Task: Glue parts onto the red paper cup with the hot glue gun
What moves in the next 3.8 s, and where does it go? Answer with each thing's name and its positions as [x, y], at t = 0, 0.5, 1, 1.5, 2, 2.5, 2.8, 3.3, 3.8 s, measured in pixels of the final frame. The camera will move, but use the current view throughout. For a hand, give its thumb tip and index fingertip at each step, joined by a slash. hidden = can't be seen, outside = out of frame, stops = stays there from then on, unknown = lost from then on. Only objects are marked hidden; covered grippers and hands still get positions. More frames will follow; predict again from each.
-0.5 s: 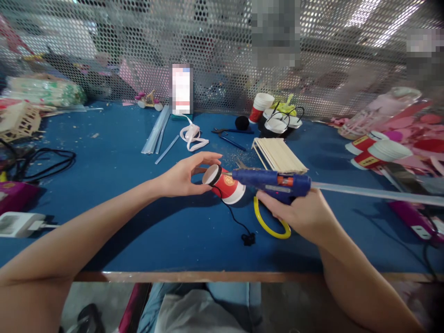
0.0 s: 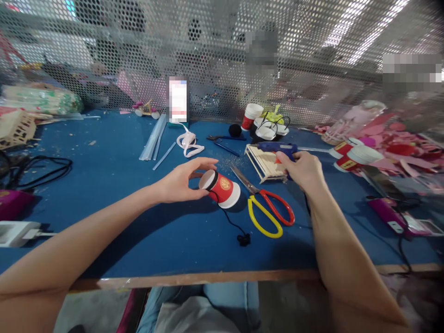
red paper cup: [221, 188] [219, 188] [219, 189] [224, 194] [225, 196] [224, 197] [221, 196] stops
blue hot glue gun: [280, 150] [277, 163] stops
black yarn: [243, 239] [243, 239] [243, 237] [241, 218] hidden hidden hidden hidden hidden
left hand: [206, 193]/[219, 163] [208, 191]/[216, 163] [210, 195]/[220, 165] [214, 200]/[224, 171] [213, 202]/[226, 174] [212, 203]/[227, 174] [221, 208]/[221, 173] [221, 209]/[225, 177] [218, 209]/[225, 176]
right hand: [277, 154]/[285, 164] [215, 206]/[227, 189] [228, 196]/[230, 198] [232, 184]/[231, 189] [230, 180]/[230, 185] [229, 180]/[229, 184] [226, 183]/[227, 188] [229, 184]/[229, 189] [226, 186]/[227, 191]

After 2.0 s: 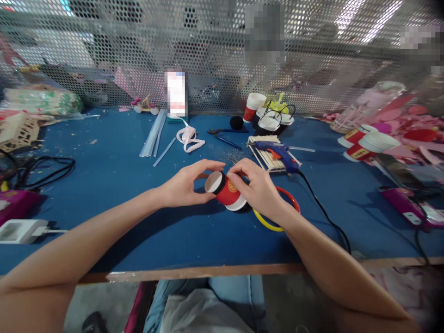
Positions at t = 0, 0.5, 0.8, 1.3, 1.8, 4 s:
red paper cup: [225, 190] [224, 191] [222, 191] [222, 193] [221, 194] [221, 181]
left hand: [214, 196]/[226, 167] [212, 198]/[227, 168] [222, 202]/[222, 167] [223, 204]/[226, 171] [219, 203]/[226, 169] [208, 186]/[220, 163]
right hand: [231, 173]/[231, 178] [230, 173]/[229, 178] [227, 176]/[228, 182] [230, 178]/[230, 183] [227, 180]/[227, 185] [281, 157]/[282, 155]

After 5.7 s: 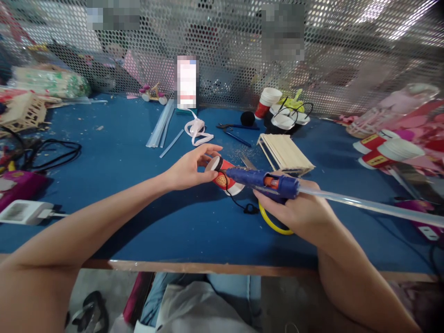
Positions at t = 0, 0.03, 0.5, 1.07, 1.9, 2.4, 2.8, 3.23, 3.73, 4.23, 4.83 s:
blue hot glue gun: hidden hidden [272, 182] [272, 183] [277, 176] [275, 174] [269, 181] [274, 177] [274, 170] [306, 137] [300, 155]

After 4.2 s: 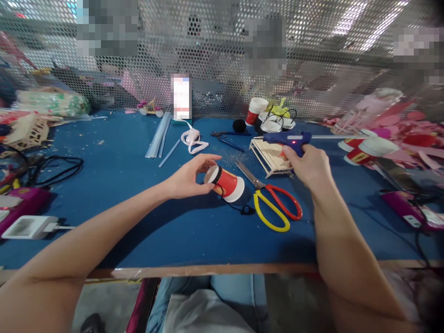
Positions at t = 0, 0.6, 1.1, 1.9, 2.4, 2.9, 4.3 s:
red paper cup: [225, 183] [224, 181] [223, 181] [229, 188] [230, 192] [227, 193] [225, 196]
blue hot glue gun: [291, 141] [284, 157] stops
black yarn: [246, 210] [246, 210] [246, 209] [228, 180] [228, 182] [226, 182] [242, 220]
left hand: [211, 187]/[221, 159] [215, 185]/[219, 158] [214, 187]/[221, 160] [218, 195]/[228, 166] [217, 198]/[233, 169] [222, 204]/[233, 170] [217, 195]/[228, 169]
right hand: [282, 149]/[285, 156] [218, 192]/[229, 179] [232, 186]/[235, 188] [237, 176]/[235, 182] [235, 176]/[235, 181] [233, 177]/[233, 180] [230, 184]/[232, 189]

